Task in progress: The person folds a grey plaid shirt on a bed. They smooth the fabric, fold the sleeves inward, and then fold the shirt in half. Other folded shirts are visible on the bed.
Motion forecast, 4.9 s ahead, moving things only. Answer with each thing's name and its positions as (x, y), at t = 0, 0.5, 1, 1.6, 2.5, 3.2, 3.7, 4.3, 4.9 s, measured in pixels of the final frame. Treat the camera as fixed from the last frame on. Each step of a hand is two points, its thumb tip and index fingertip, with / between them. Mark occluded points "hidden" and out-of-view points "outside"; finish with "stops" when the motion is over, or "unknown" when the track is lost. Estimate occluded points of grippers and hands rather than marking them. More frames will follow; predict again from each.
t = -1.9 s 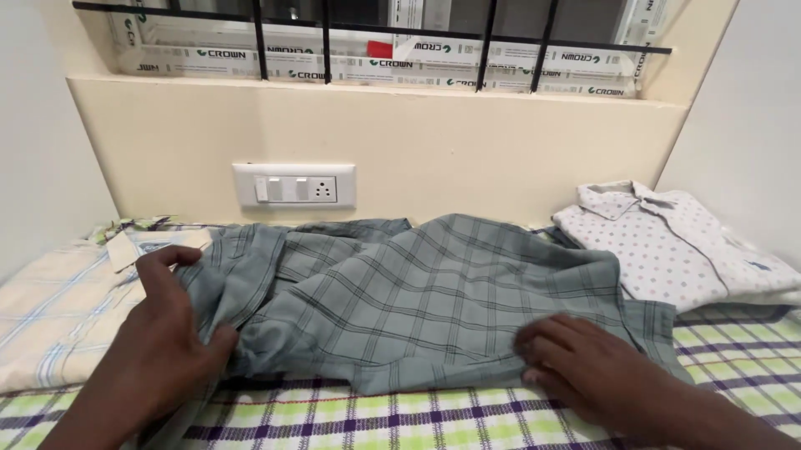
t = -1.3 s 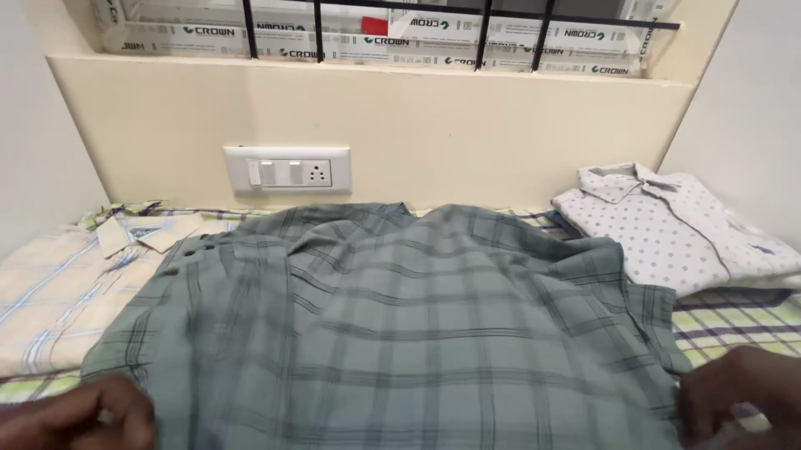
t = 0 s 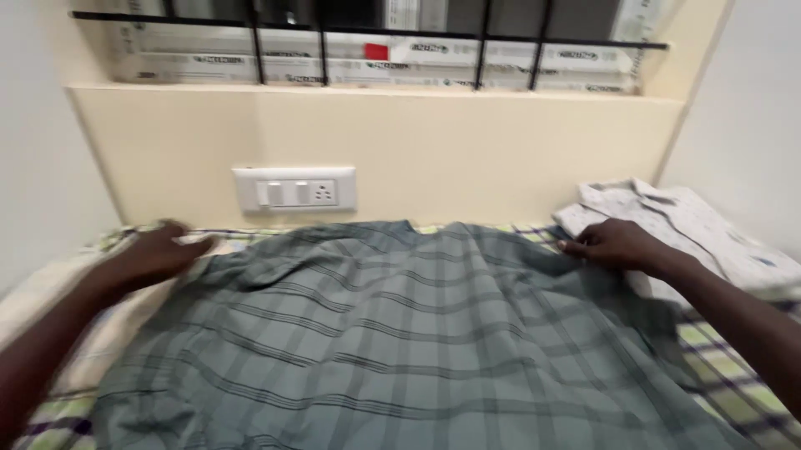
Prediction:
grey plaid shirt: (407, 350) (407, 333) (378, 322) (368, 328) (369, 324) (360, 317) (368, 325) (392, 340) (375, 347)
left hand: (209, 245)/(180, 247) (221, 200)/(214, 202) (229, 227)/(186, 212) (251, 271)/(216, 257) (253, 273)/(221, 255) (384, 418)/(381, 371) outside/(363, 432) (359, 397)/(341, 348) (131, 405)/(102, 398)
right hand: (564, 249)/(585, 254) (533, 214)/(537, 213) (532, 222)/(545, 210) (573, 284)/(582, 286) (569, 228)/(573, 233) (636, 396)/(605, 362) (724, 431)/(679, 399) (359, 408)/(372, 348) (477, 376)/(487, 319)

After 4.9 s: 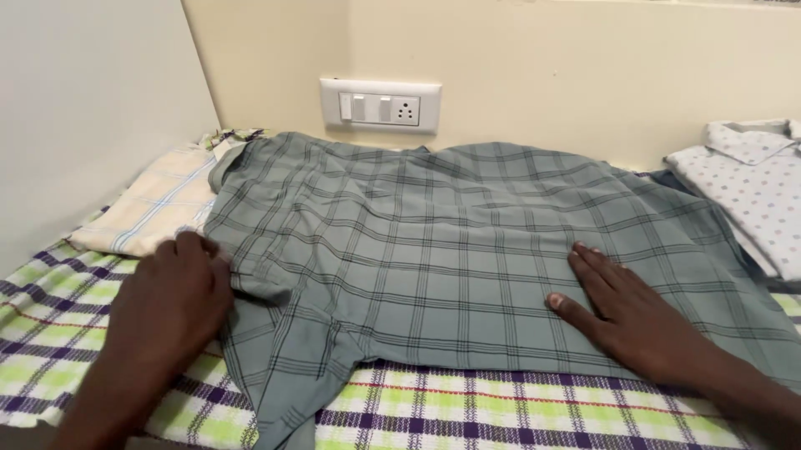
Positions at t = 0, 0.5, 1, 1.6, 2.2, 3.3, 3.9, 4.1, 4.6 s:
grey plaid shirt: (457, 256) (451, 258) (461, 254) (440, 268) (439, 264) (424, 258) (453, 282) (454, 268) (432, 256)
left hand: (238, 266)/(214, 257) (183, 222)/(158, 207) (261, 287)/(204, 234) (219, 300)/(189, 236) (271, 375)/(237, 297) (267, 370)/(288, 345) (322, 147)/(300, 131) (337, 167)/(320, 143) (297, 113)/(273, 102)
right hand: (559, 304)/(576, 251) (559, 305)/(578, 255) (510, 329)/(510, 287) (341, 389)/(324, 372) (479, 370)/(428, 312) outside/(798, 315) (639, 159)/(636, 154) (586, 160)/(594, 159) (632, 124)/(642, 132)

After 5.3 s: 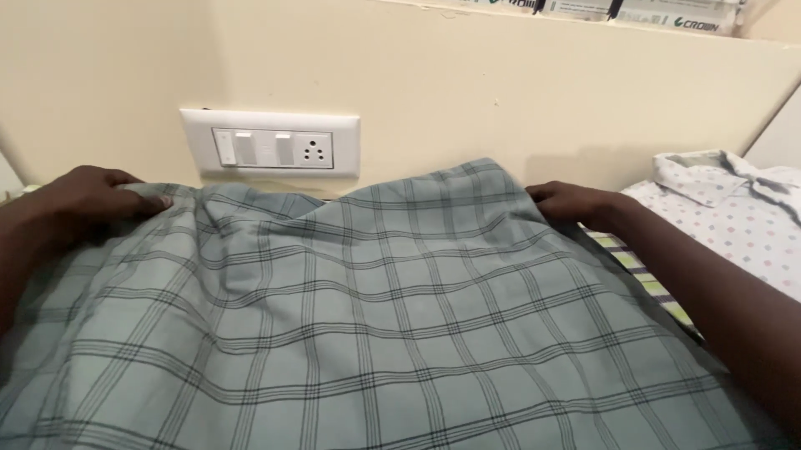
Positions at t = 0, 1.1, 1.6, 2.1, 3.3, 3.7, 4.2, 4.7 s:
grey plaid shirt: (363, 331) (364, 332) (381, 304) (372, 330) (330, 344) (368, 360) stops
left hand: (167, 204)/(141, 204) (220, 203)/(208, 197) (174, 117)/(158, 124) (232, 188)/(191, 183) unknown
right hand: (522, 210)/(515, 204) (516, 195)/(508, 207) (599, 128)/(613, 110) (557, 206)/(577, 188) (668, 405)/(706, 349) (723, 417)/(766, 350) outside/(416, 376) (581, 404)/(583, 326)

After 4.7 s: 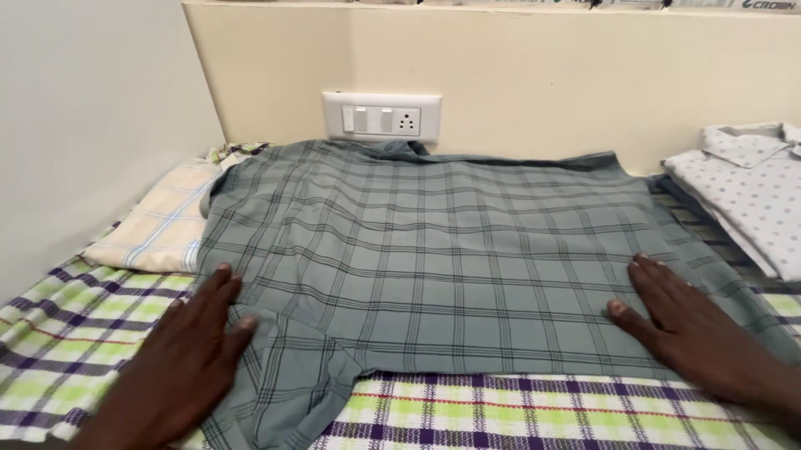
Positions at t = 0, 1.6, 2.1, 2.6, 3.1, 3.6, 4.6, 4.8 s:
grey plaid shirt: (451, 262) (433, 262) (427, 269) (437, 260) (429, 266) (444, 265) (428, 253) (431, 246)
right hand: (621, 318)/(631, 266) (668, 322)/(652, 278) (663, 322)/(646, 287) (660, 325)/(642, 290) (644, 327)/(632, 283) (339, 283)/(380, 256) (747, 380)/(726, 365) (739, 310)/(725, 309)

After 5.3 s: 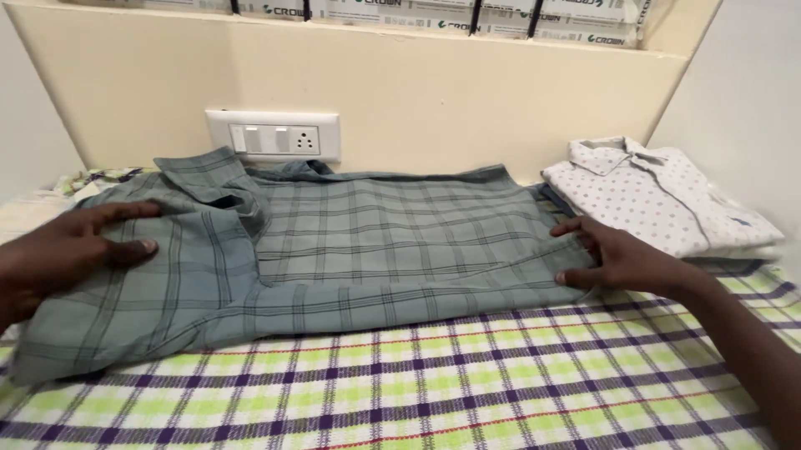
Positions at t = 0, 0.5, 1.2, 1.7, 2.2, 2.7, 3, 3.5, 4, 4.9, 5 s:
grey plaid shirt: (338, 256) (340, 249) (338, 235) (342, 236) (338, 241) (345, 245) (331, 237) (339, 242) stops
left hand: (158, 246)/(155, 217) (170, 241)/(147, 200) (313, 292)/(321, 261) (313, 277)/(301, 268) (215, 207)/(183, 197) (159, 190)/(144, 182) (153, 213)/(126, 235) (103, 180)/(92, 212) (99, 222)/(31, 204) (125, 275)/(136, 187) (101, 269)/(139, 189)
right hand: (565, 274)/(558, 240) (576, 260)/(601, 255) (601, 247)/(592, 242) (601, 249)/(604, 216) (592, 221)/(587, 213) (543, 208)/(550, 207) (533, 218)/(548, 224) (547, 231)/(568, 251) stops

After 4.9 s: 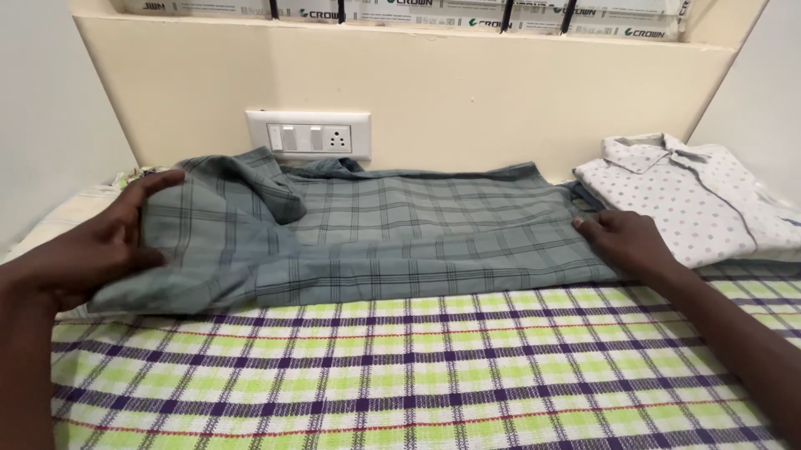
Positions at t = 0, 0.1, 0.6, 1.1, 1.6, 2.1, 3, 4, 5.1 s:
left hand: (166, 266)/(176, 183) (145, 260)/(178, 185) (197, 274)/(130, 211) (135, 319)/(144, 262) (161, 314)/(166, 261) (199, 212)/(162, 179) (380, 288)/(377, 248) (324, 279)/(333, 241) (325, 295)/(322, 293)
right hand: (574, 223)/(595, 244) (572, 227)/(595, 246) (570, 222)/(583, 238) (585, 233)/(599, 248) (583, 250)/(607, 266) (576, 225)/(580, 229) (442, 285)/(445, 253) (431, 223)/(436, 196) (494, 213)/(490, 204)

